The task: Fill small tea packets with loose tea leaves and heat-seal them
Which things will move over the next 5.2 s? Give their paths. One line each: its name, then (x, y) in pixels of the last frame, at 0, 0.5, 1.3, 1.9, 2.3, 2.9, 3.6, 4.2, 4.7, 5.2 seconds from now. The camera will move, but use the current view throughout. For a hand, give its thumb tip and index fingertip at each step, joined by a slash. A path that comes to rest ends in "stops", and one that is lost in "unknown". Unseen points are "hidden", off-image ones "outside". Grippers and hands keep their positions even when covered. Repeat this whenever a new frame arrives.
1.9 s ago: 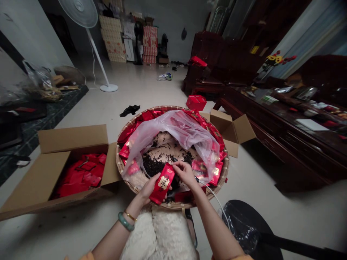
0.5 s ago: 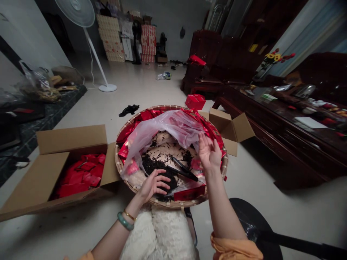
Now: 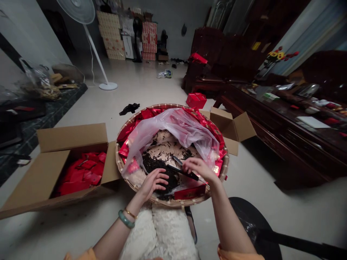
red foil tea packet: (189, 192) (183, 185) (163, 180) (169, 183) (171, 180) (201, 193) (184, 184) (178, 183) (192, 185) (201, 186)
left hand: (161, 170)/(164, 172) (166, 176)/(167, 172) (165, 174)/(164, 171) (164, 174)/(164, 173) (161, 172)/(162, 173) (157, 190)/(158, 186) (152, 190)/(155, 190) (156, 182)/(155, 184) (156, 165)/(156, 166) (155, 161)/(156, 162)
right hand: (188, 165)/(184, 165) (179, 176)/(176, 174) (167, 183)/(167, 178) (173, 179)/(172, 174) (179, 173)/(178, 176) (210, 178)/(207, 176) (196, 184)/(193, 185) (189, 191)/(182, 176) unknown

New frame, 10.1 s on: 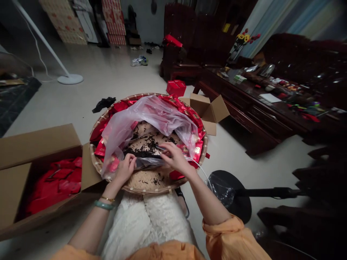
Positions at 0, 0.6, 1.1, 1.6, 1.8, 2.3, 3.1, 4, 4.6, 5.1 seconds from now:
translucent plastic bag with tea leaves: (149, 133) (148, 134) (149, 141) (152, 143) (155, 143) (159, 153) (167, 146) (138, 147) (132, 153) (84, 136)
black handheld heat sealer: (162, 152) (162, 152) (162, 152) (165, 156) (173, 150) (181, 143) (176, 145) (165, 152) (169, 160) (189, 152)
left hand: (135, 158)/(135, 160) (133, 159)/(132, 160) (145, 180)/(147, 178) (127, 137)/(109, 119) (125, 139)/(125, 126) (146, 162)/(146, 149) (155, 88)/(161, 103) (92, 89)/(71, 67) (128, 121)/(134, 115) (87, 66)/(94, 50)
right hand: (163, 156)/(159, 152) (178, 167)/(176, 159) (176, 168)/(177, 173) (173, 160)/(171, 153) (179, 156)/(177, 151) (178, 148)/(183, 141) (175, 151)/(179, 143) (166, 158)/(168, 152) (173, 166)/(170, 159) (183, 163)/(180, 155)

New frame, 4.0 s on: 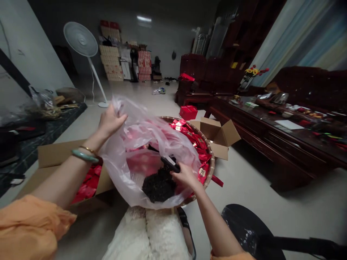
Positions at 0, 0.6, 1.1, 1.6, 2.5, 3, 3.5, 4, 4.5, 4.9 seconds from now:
translucent plastic bag with tea leaves: (149, 157) (144, 163) (117, 143) (106, 146) (133, 162) (156, 160) (154, 162) (148, 156) (155, 160) (158, 166)
black handheld heat sealer: (171, 165) (174, 173) (189, 165) (186, 177) hidden hidden hidden (196, 183) hidden hidden
left hand: (127, 114)/(119, 102) (145, 137)/(150, 132) (129, 103)/(134, 94) (120, 106)/(121, 99) (136, 119)/(134, 113) (147, 165)/(153, 164) (144, 170)/(152, 168) (154, 131)/(157, 129) (157, 144)/(163, 138) (161, 136)/(163, 136)
right hand: (172, 172)/(175, 168) (178, 182)/(176, 175) (186, 177)/(183, 170) (183, 168)/(185, 168) (182, 126)/(181, 129) (194, 114)/(193, 112) (198, 114)/(197, 112) (158, 202)/(161, 187) (174, 211)/(175, 212) (182, 150)/(179, 139)

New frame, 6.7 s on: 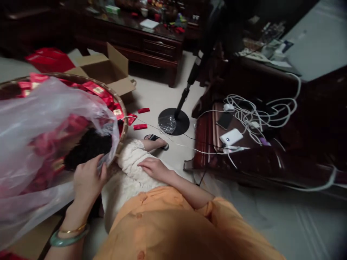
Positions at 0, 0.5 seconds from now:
translucent plastic bag with tea leaves: (54, 148) (118, 143)
left hand: (105, 164)/(107, 153) (173, 157)/(175, 153)
right hand: (142, 168)/(137, 167) (221, 185)/(217, 185)

